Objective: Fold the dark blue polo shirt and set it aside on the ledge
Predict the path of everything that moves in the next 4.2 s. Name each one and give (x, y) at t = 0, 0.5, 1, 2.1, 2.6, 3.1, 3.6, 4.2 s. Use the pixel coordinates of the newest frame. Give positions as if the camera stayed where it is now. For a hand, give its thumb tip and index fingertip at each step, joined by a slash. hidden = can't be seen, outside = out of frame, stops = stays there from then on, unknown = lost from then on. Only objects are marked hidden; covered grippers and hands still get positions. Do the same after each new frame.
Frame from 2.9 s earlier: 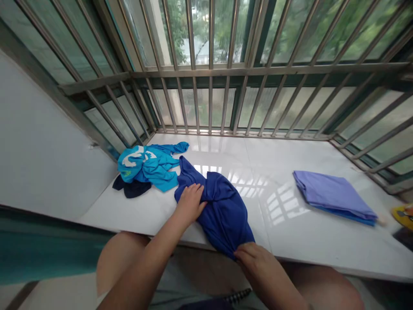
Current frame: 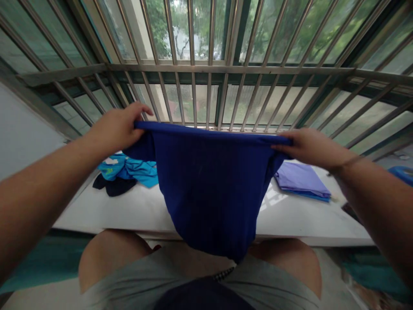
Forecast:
dark blue polo shirt: (210, 185) (211, 198) (211, 208) (215, 201) (215, 199) (214, 204) (212, 202) (210, 200)

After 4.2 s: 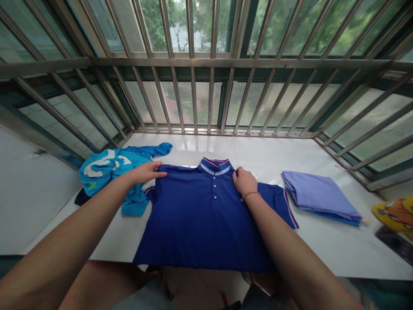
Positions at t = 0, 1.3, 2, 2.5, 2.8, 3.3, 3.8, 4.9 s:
right hand: (234, 172)/(237, 173) (236, 172)/(237, 173) (235, 172)/(237, 173) (235, 171)/(237, 173) (236, 172)/(237, 173) (236, 171)/(237, 173) (236, 171)/(237, 173) (274, 196)/(275, 192)

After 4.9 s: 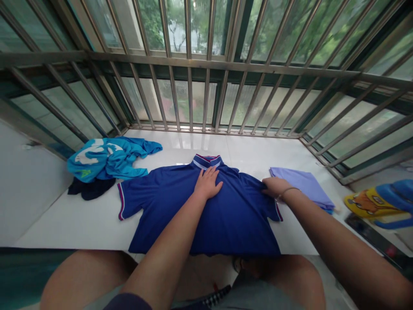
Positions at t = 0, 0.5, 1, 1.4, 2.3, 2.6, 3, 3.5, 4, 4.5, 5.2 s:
dark blue polo shirt: (206, 211) (205, 211) (205, 210) (205, 210) (199, 210) (199, 209) (196, 209) stops
left hand: (222, 182)/(219, 171) (222, 182)/(219, 169) (222, 182)/(219, 169) (231, 174)/(234, 172) (242, 183)/(244, 173) (242, 182)/(245, 173) (241, 174)/(243, 171) (238, 180)/(245, 174) (238, 178)/(240, 171) (244, 174)/(248, 168) (249, 169)/(249, 166)
right hand: (261, 190)/(262, 186) (272, 183)/(279, 189) (278, 203)/(279, 201) (282, 191)/(285, 191) (284, 192)/(286, 193) (264, 194)/(263, 189) (246, 220)/(239, 215) (265, 218)/(263, 214) (267, 208)/(265, 204) (263, 212)/(262, 210) (264, 213)/(264, 213)

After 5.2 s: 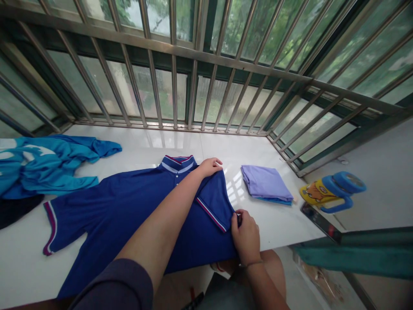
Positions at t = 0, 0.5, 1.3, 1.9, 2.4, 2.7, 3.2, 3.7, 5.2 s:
dark blue polo shirt: (161, 220) (161, 220) (166, 215) (173, 213) (171, 220) (174, 220) (176, 222) (180, 218) (170, 222)
left hand: (222, 169)/(222, 165) (206, 191)/(208, 182) (213, 239)/(216, 218) (119, 248)/(126, 235) (76, 215)/(73, 217) (112, 247)/(113, 222) (100, 231)/(108, 220) (94, 231)/(105, 226) (116, 181)/(118, 186)
right hand: (235, 214)/(235, 213) (234, 214)/(235, 213) (234, 213)/(234, 213) (234, 213)/(234, 214) (233, 212)/(234, 214) (232, 214)/(234, 211) (147, 200)/(148, 196) (129, 173)/(128, 164) (189, 178)/(190, 175)

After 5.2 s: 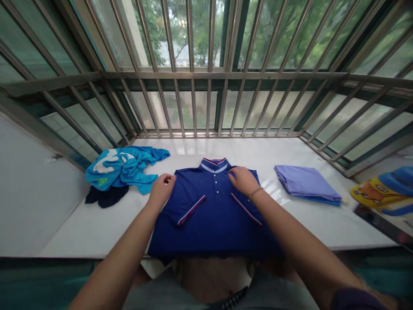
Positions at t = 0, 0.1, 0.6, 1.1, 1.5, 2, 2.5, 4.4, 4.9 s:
dark blue polo shirt: (215, 213) (216, 211) (217, 210) (218, 216) (218, 217) (217, 205) (220, 214) (219, 218) (223, 237)
left hand: (175, 176)/(174, 181) (189, 170)/(188, 172) (203, 166)/(202, 167) (181, 177)/(189, 173) (178, 178)/(176, 177) (179, 149)/(178, 149) (167, 210)/(170, 209) (152, 258)/(147, 255) (143, 274)/(146, 272)
right hand: (228, 175)/(228, 174) (229, 167)/(230, 165) (230, 168)/(229, 168) (255, 172)/(249, 168) (252, 176)/(252, 175) (259, 150)/(258, 149) (285, 203)/(282, 201) (279, 257)/(277, 255) (311, 259)/(306, 261)

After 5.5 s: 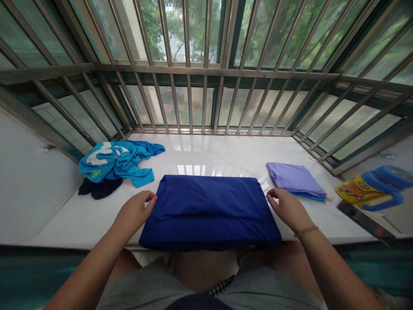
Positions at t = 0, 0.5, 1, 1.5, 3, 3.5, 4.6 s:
dark blue polo shirt: (210, 211) (210, 211) (210, 179) (210, 190) (217, 195) (213, 199) (202, 199)
left hand: (156, 198)/(156, 201) (173, 183)/(172, 180) (171, 149)/(169, 149) (162, 206)/(168, 204) (153, 211)/(155, 207) (153, 212)/(156, 210) (182, 174)/(179, 177)
right hand: (267, 196)/(267, 196) (246, 183)/(247, 182) (254, 148)/(254, 149) (261, 201)/(255, 200) (267, 200)/(269, 206) (232, 179)/(230, 173) (173, 232)/(173, 231)

